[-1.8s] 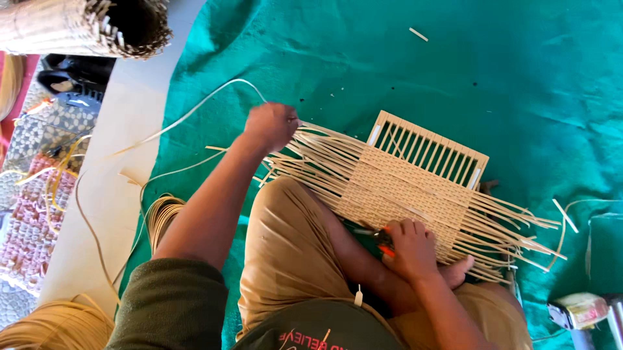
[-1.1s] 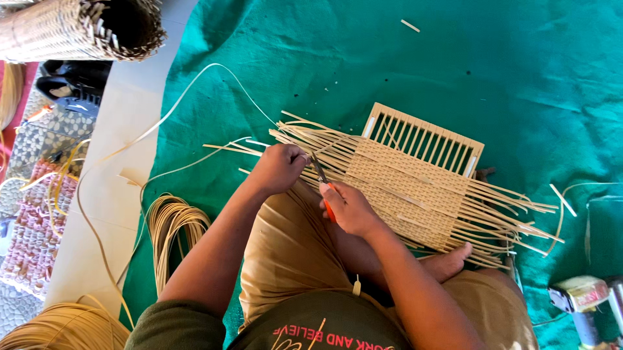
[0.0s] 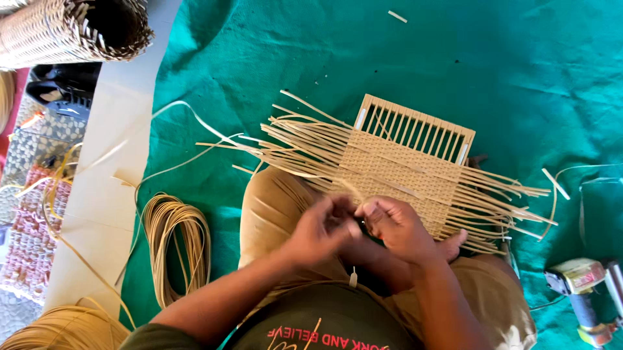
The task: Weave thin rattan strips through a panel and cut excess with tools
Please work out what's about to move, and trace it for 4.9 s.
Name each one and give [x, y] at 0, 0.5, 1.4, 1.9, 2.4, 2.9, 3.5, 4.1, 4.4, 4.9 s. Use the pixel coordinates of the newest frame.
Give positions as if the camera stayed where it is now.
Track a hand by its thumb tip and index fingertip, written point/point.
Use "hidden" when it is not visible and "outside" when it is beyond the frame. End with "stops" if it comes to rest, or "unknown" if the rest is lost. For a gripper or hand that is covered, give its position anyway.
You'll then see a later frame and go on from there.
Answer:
long thin rattan strip: [200, 119] [218, 89] [260, 56] [263, 77] [264, 70] [266, 73] [268, 91] [275, 97] [273, 106] [283, 97]
left hand: [357, 229]/[353, 202] [356, 186]/[358, 191] [361, 101]/[360, 101] [336, 102]/[331, 100] [339, 105]/[333, 104] [341, 108]/[337, 109] [346, 113]/[343, 113] [343, 113]/[339, 110] [352, 113]/[345, 112] [343, 107]/[336, 105]
right hand: [365, 203]/[359, 219] [362, 206]/[357, 210] [383, 120]/[383, 122] [360, 129]/[360, 125] [361, 129]/[360, 124] [361, 130]/[360, 124] [363, 134]/[371, 120] [381, 129]/[391, 133] [389, 128]/[389, 134] [397, 130]/[399, 137]

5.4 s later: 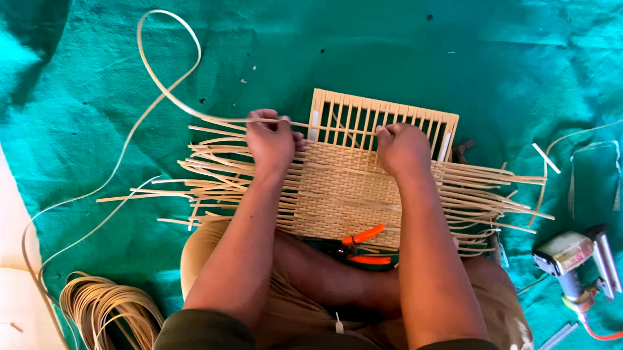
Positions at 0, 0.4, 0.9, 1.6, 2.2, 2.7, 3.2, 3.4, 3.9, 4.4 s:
long thin rattan strip: [204, 117] [215, 117] [232, 123] [249, 113] [252, 114] [251, 111] [251, 112] [256, 110] [266, 113] [272, 116]
left hand: [285, 116]/[276, 114] [284, 122]/[275, 117] [305, 123]/[301, 123] [305, 122]/[301, 122] [300, 117]/[295, 118] [298, 119]/[289, 118] [298, 117]/[290, 121] [305, 118]/[297, 122] [313, 128]/[306, 125] [298, 119]/[295, 120]
right hand: [382, 130]/[383, 134] [398, 139]/[403, 142] [408, 134]/[409, 140] [431, 139]/[432, 141] [439, 140]/[437, 144] [456, 141]/[456, 146] [452, 144]/[451, 147] [450, 143]/[449, 146] [453, 156]/[453, 164] [519, 167]/[524, 180]

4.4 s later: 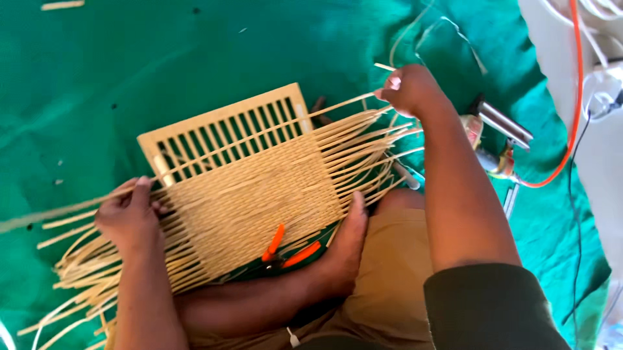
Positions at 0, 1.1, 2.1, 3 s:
long thin rattan strip: [97, 200] [118, 191] [128, 201] [43, 215]
left hand: [143, 178]/[144, 180] [231, 192]/[200, 155] [237, 197]/[218, 174] [148, 195]/[149, 192]
right hand: [375, 92]/[388, 99] [263, 156]/[244, 144] [260, 144]/[246, 146] [273, 263]/[271, 258]

